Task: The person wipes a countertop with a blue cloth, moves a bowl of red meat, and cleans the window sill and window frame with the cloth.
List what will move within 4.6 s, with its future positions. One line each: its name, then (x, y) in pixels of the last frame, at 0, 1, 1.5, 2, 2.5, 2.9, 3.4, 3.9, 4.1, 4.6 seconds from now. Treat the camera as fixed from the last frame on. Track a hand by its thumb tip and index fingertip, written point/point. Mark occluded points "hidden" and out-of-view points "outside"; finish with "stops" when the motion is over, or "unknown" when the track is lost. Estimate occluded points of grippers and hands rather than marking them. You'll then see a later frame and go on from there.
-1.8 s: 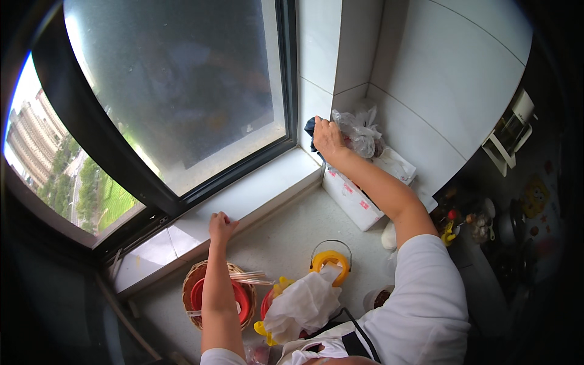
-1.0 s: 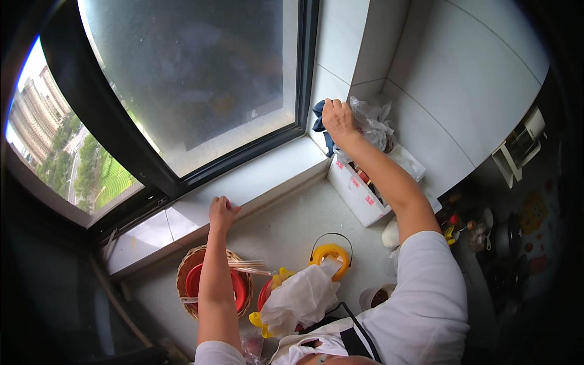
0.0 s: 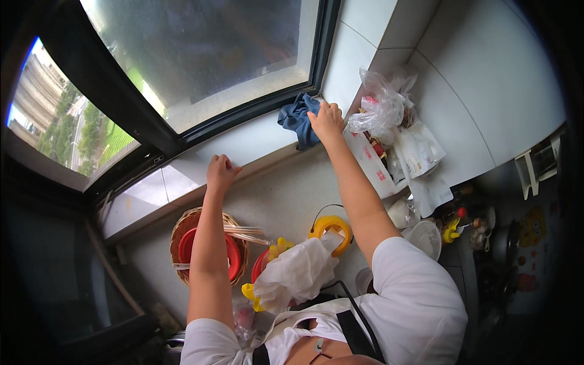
dark blue cloth: (301, 119) (332, 76) (331, 79) (327, 86) (323, 76) (312, 99) (277, 118) (271, 118) (315, 125) (256, 148)
left hand: (239, 169)/(227, 167) (238, 169)/(227, 167) (238, 168)/(228, 167) (239, 168)/(228, 167) (239, 169)/(228, 167) (238, 170)/(226, 168) (236, 168)/(229, 168) (222, 162)/(223, 160) (223, 162)/(224, 159) (196, 165)/(198, 161)
right hand: (312, 116)/(321, 108) (339, 78)/(334, 63) (338, 80)/(336, 67) (337, 84)/(336, 73) (332, 71)/(328, 60) (317, 105)/(320, 97) (276, 120)/(282, 112) (287, 108)/(283, 104) (318, 119)/(321, 109) (254, 158)/(253, 142)

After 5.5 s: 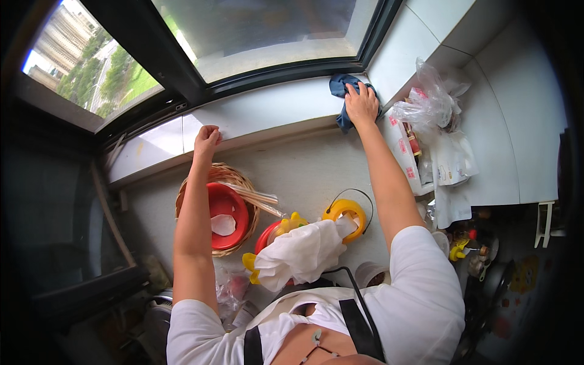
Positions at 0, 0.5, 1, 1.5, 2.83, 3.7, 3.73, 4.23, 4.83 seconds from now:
dark blue cloth: (348, 95) (247, 115) (228, 137) (336, 160) (271, 111) (349, 101) (347, 102) (189, 126) (142, 141)
left hand: (217, 130)/(218, 129) (190, 142)/(193, 139) (168, 161)/(171, 159) (169, 190)/(173, 187) (165, 190)/(168, 188) (168, 193)/(170, 191) (168, 193)/(171, 191) (162, 193)/(163, 192) (173, 195)/(175, 192)
right hand: (346, 96)/(347, 85) (231, 119)/(227, 108) (233, 146)/(222, 146) (338, 157)/(331, 141) (264, 105)/(261, 92) (352, 96)/(348, 86) (350, 97)/(346, 86) (193, 148)/(184, 131) (146, 152)/(135, 148)

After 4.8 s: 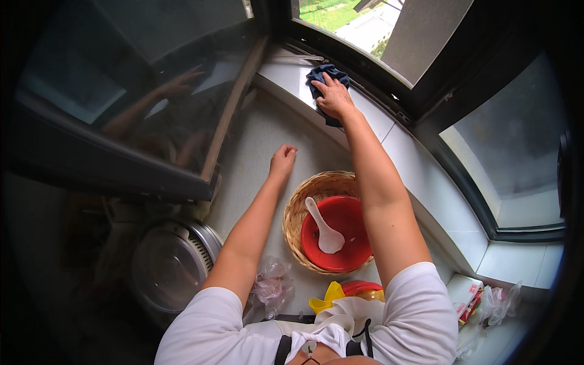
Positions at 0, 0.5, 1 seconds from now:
dark blue cloth: (328, 86) (348, 128) (434, 256)
left hand: (293, 152)/(295, 151) (288, 156)/(291, 157) (328, 223)/(326, 218)
right hand: (320, 98)/(313, 81) (368, 149)/(352, 139) (446, 252)/(442, 237)

